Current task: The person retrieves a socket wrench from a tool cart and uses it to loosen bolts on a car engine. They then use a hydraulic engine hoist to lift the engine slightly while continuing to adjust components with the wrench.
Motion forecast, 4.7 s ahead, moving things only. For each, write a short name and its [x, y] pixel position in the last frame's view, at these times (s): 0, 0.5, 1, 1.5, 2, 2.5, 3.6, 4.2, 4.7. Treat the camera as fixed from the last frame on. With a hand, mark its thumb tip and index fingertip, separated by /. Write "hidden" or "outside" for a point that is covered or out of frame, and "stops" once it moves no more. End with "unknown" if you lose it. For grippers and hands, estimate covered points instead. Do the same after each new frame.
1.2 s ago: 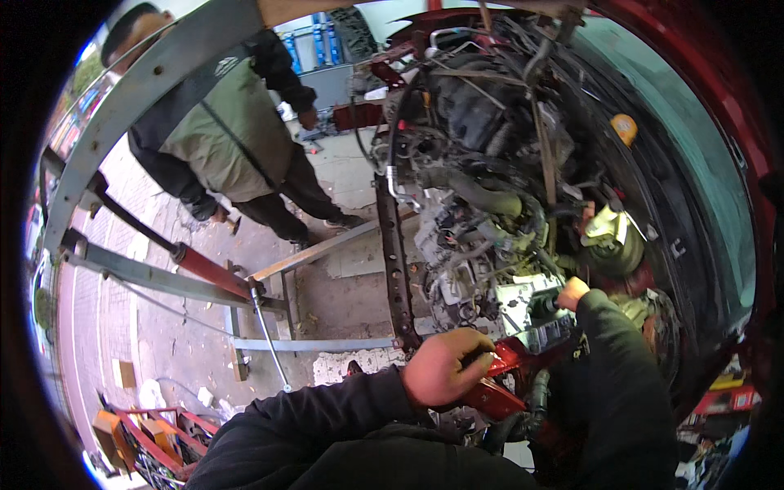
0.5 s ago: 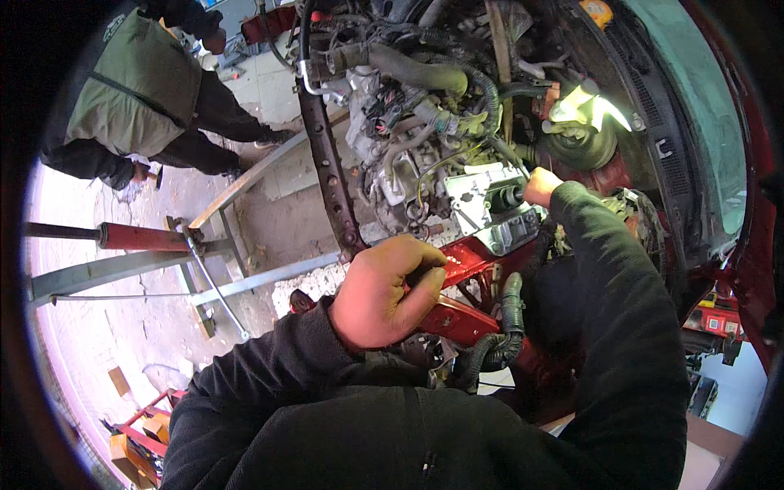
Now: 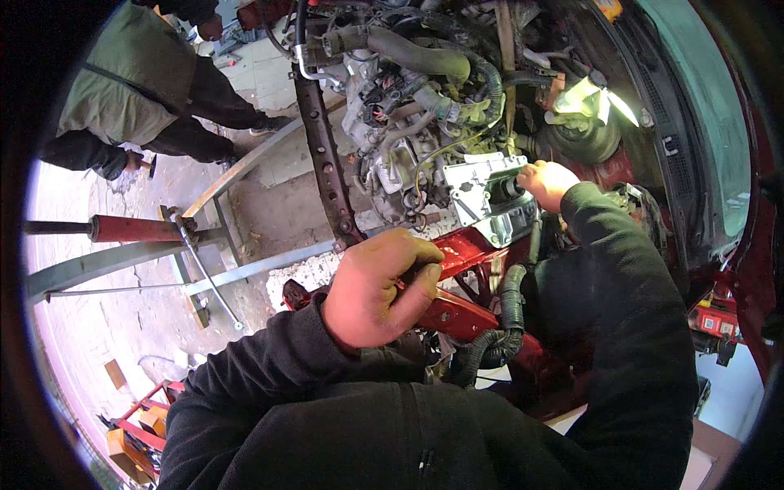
socket wrench with black socket: [512, 186] [514, 186] [515, 188] [518, 183] [522, 168] [526, 172] [509, 188] [519, 189] [510, 178]
left hand: [431, 273]/[435, 259] [422, 269]/[429, 258] [421, 269]/[426, 257] [426, 267]/[430, 257] [503, 202]/[517, 165] [510, 188]/[508, 170] [572, 228]/[571, 209] [520, 224]/[518, 199] [506, 156]/[502, 149]
right hand: [530, 188]/[526, 181] [530, 190]/[532, 188] [528, 189]/[526, 183] [529, 187]/[530, 185] [525, 185]/[527, 186] [521, 187]/[524, 185] [525, 195]/[524, 190] [520, 188]/[521, 184] [509, 188]/[515, 182]

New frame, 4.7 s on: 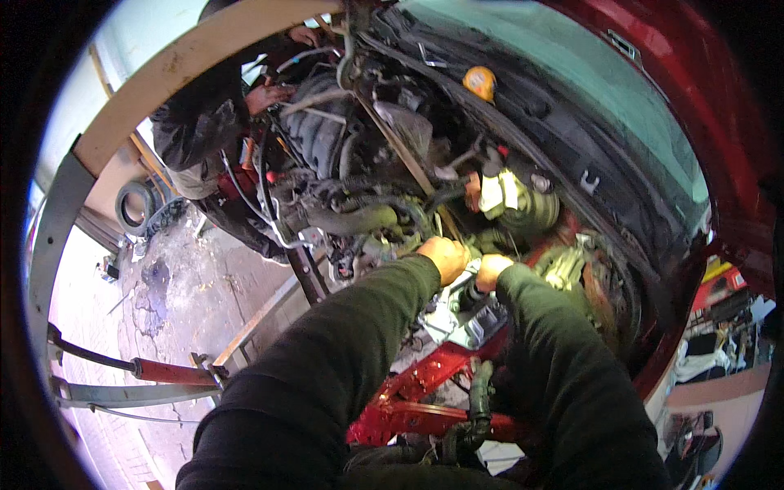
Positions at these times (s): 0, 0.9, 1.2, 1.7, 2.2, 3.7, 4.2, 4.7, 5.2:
left hand: [459, 267]/[455, 262] [473, 277]/[468, 272] [478, 311]/[473, 299] [469, 293]/[465, 288] [465, 278]/[464, 270] [475, 308]/[471, 300] [483, 321]/[477, 306] [486, 321]/[478, 306] [480, 318]/[475, 303]

